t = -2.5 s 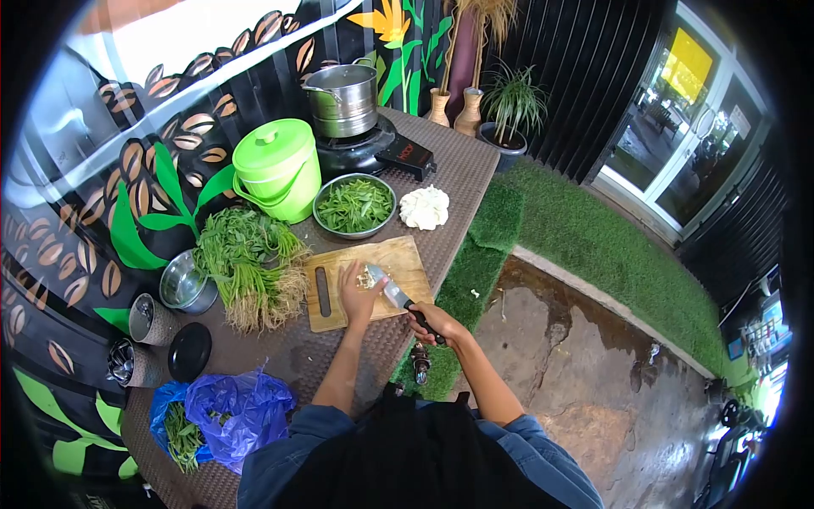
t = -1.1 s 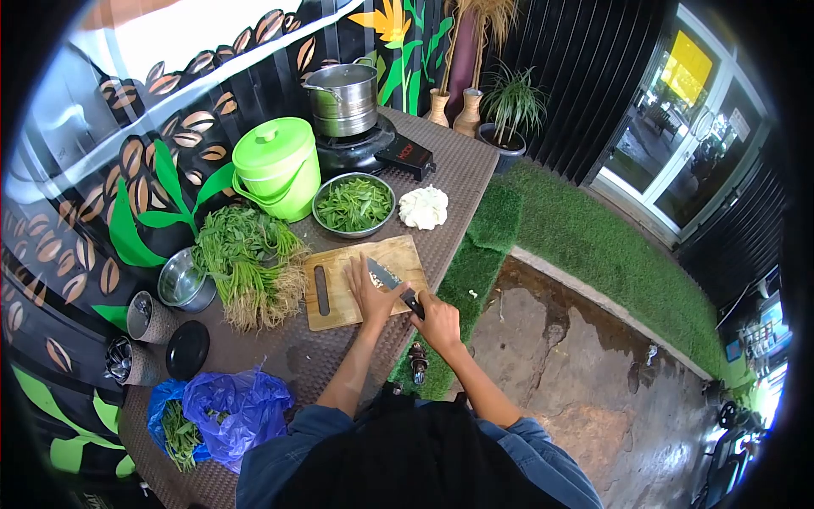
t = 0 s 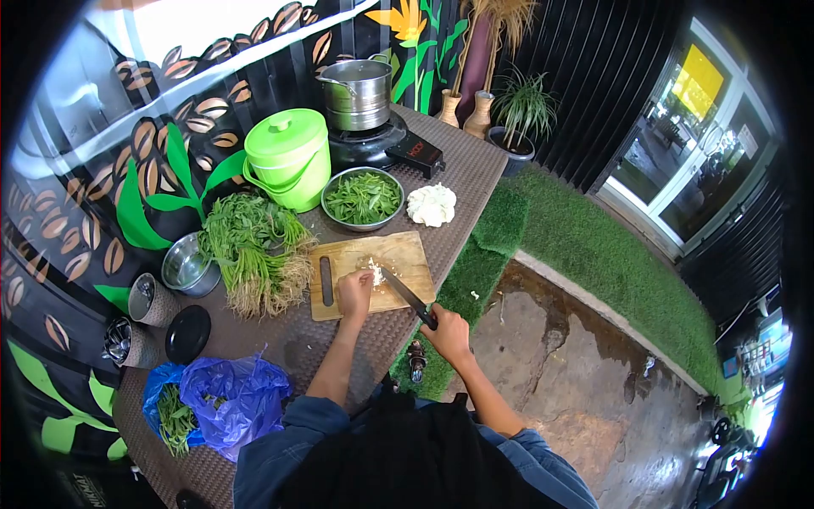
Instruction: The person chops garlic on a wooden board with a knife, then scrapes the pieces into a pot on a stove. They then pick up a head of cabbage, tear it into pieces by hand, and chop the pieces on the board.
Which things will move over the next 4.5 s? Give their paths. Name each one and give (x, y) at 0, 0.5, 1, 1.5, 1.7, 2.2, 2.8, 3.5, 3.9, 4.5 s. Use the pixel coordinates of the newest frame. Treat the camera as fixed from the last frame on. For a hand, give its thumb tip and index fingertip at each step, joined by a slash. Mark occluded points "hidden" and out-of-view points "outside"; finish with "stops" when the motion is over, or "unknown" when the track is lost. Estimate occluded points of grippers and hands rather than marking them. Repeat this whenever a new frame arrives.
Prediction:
black-handled kitchen knife: (410, 296) (399, 293) (399, 293) (400, 293) (408, 291) (409, 295) (394, 295) (405, 291) (422, 276) (426, 255)
left hand: (373, 270)/(372, 266) (359, 267)/(363, 258) (355, 260)/(358, 252) (342, 260)/(357, 256) (341, 261)/(356, 257) (352, 259)/(356, 255) (351, 264)/(363, 259) (356, 267)/(368, 262) (357, 275)/(341, 264) (351, 258)/(336, 268)
right hand: (423, 322)/(434, 315) (411, 320)/(423, 312) (411, 319)/(422, 310) (413, 322)/(423, 311) (418, 319)/(428, 308) (418, 322)/(427, 308) (410, 323)/(418, 310) (413, 322)/(422, 309) (428, 304)/(442, 303) (427, 270)/(433, 278)

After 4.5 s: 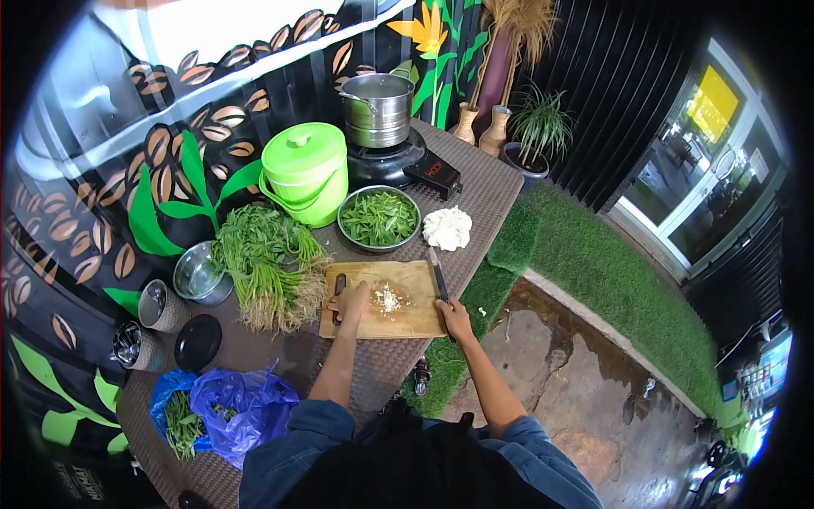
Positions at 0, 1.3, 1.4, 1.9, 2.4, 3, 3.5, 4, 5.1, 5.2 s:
black-handled kitchen knife: (440, 281) (467, 70) (454, 70) (367, 77) (377, 74) (400, 78) (383, 72) (404, 66) (407, 82) (403, 83)
wooden cutting board: (384, 299) (395, 76) (384, 64) (366, 64) (359, 68) (350, 67) (355, 60) stops
chopped garlic: (388, 299) (397, 67) (388, 54) (375, 57) (378, 64) (398, 71) hidden hidden hidden hidden
left hand: (365, 280)/(350, 287) (326, 44)/(349, 60) (324, 32)/(347, 46) (314, 47)/(341, 52) (307, 53)/(337, 56) (299, 51)/(323, 46) (309, 40)/(328, 38) (298, 43)/(322, 41) (307, 42)/(327, 38) (311, 39)/(329, 37)
right hand: (440, 297)/(445, 303) (472, 81)/(470, 92) (460, 78)/(458, 92) (384, 89)/(389, 90) (388, 86)/(394, 89) (406, 85)/(410, 92) (396, 83)/(401, 88) (412, 67)/(406, 78) (413, 85)/(415, 89) (409, 87)/(413, 91)

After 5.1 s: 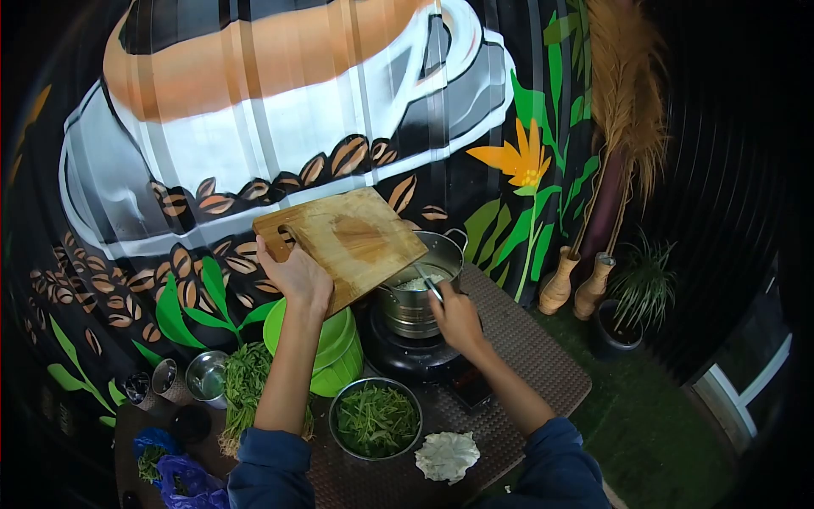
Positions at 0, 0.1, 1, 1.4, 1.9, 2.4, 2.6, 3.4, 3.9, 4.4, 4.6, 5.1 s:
black-handled kitchen knife: (427, 281) (429, 277) (461, 320) (468, 417) outside outside outside (488, 478) (503, 465) (427, 486) (404, 495) (386, 504)
wooden cutting board: (341, 247) (340, 246) (329, 327) (362, 427) (367, 499) (363, 497) (359, 495) stops
white head of cabbage: (446, 456) (446, 456) (446, 456) (446, 456) (446, 456) (446, 456) (446, 456) (449, 456) (454, 450) (384, 500) (366, 500) (358, 501)
left hand: (260, 232)/(310, 210) (258, 232)/(311, 210) (181, 307)/(273, 303) (239, 379)/(316, 395) (327, 473)/(347, 466) (357, 492)/(326, 467) (355, 490)/(325, 465) (451, 478)/(453, 441) (450, 462)/(452, 447) (362, 482)/(388, 485) (349, 482)/(361, 479) (348, 497)/(340, 480)
right hand: (431, 290)/(440, 291) (433, 286)/(443, 288) (450, 341)/(447, 336) (443, 445)/(456, 444) outside outside outside (470, 492)/(479, 496) (482, 477)/(487, 477) (398, 506)/(414, 499) outside/(393, 506) outside

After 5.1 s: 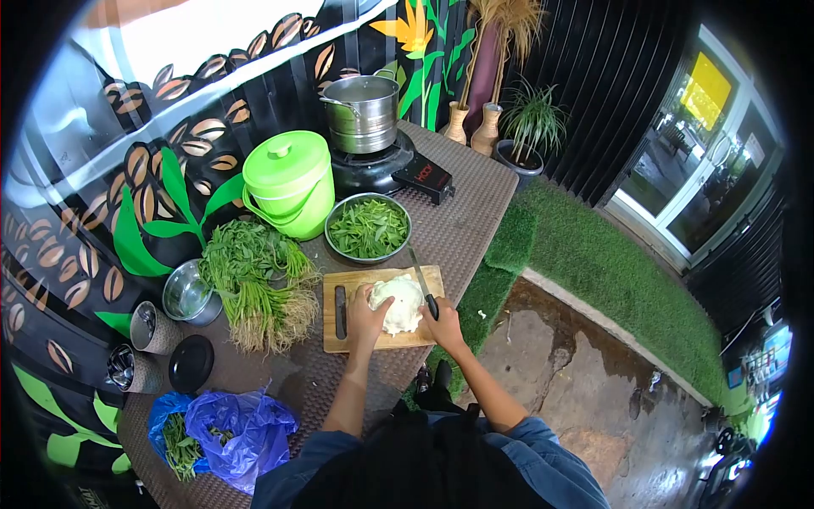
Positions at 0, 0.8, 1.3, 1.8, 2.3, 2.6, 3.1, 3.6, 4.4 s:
black-handled kitchen knife: (424, 284) (425, 287) (421, 295) (440, 326) (438, 327) stops
right hand: (419, 304)/(432, 302) (427, 309)/(438, 302) (432, 316)/(439, 311) (461, 341)/(467, 335) (456, 344)/(461, 342) (456, 346)/(463, 342) stops

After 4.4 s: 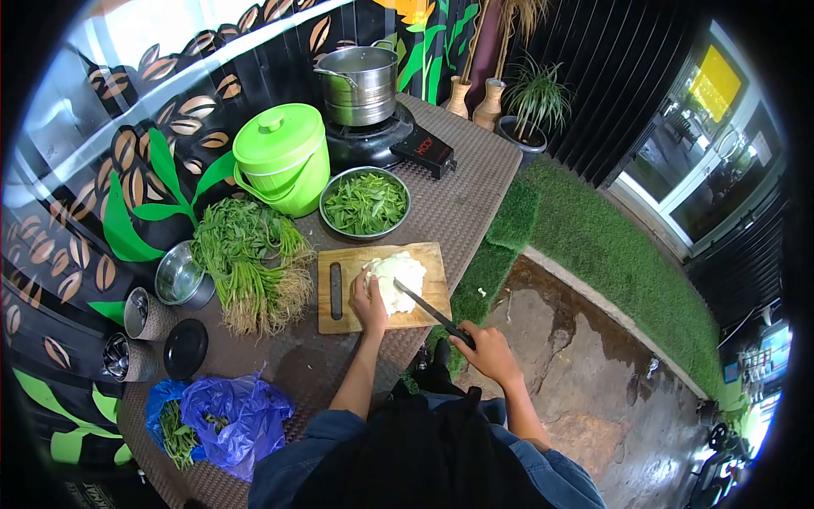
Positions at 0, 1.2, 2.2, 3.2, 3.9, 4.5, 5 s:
black-handled kitchen knife: (435, 313) (434, 306) (432, 309) (437, 304) (441, 302) (401, 250) (421, 232)
right hand: (453, 336)/(462, 328) (456, 329)/(465, 319) (451, 331)/(460, 325) (455, 325)/(465, 324) (463, 314)/(463, 328) (391, 270)/(411, 265) (412, 259)/(426, 260)

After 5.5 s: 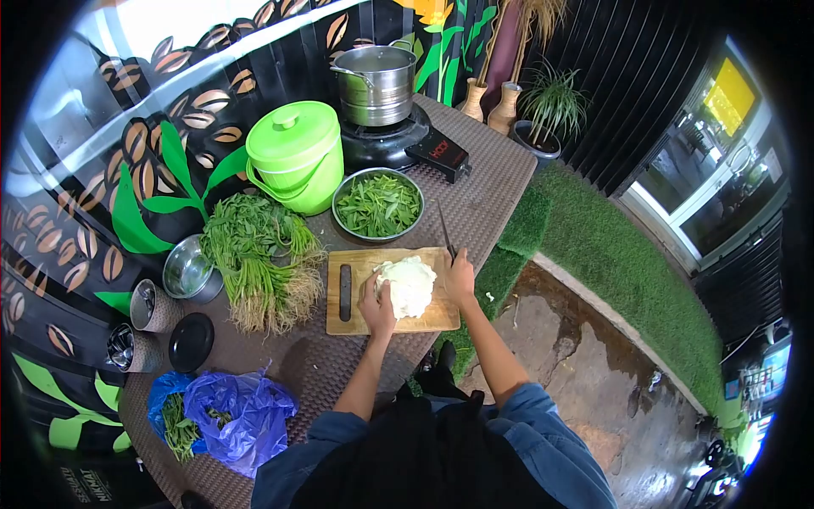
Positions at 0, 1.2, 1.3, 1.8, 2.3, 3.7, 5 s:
black-handled kitchen knife: (446, 237) (434, 251) stops
left hand: (387, 278)/(381, 268) (395, 275)/(392, 264) (397, 275)/(394, 266) (402, 276)/(392, 260) (395, 276)/(390, 263) (385, 294)/(396, 283) (382, 284)/(376, 271)
right hand: (443, 250)/(456, 254) (425, 280)/(425, 268) (425, 281)/(428, 271) (425, 275)/(430, 273) (419, 283)/(418, 266) (401, 309)/(406, 287) (398, 314)/(406, 294)

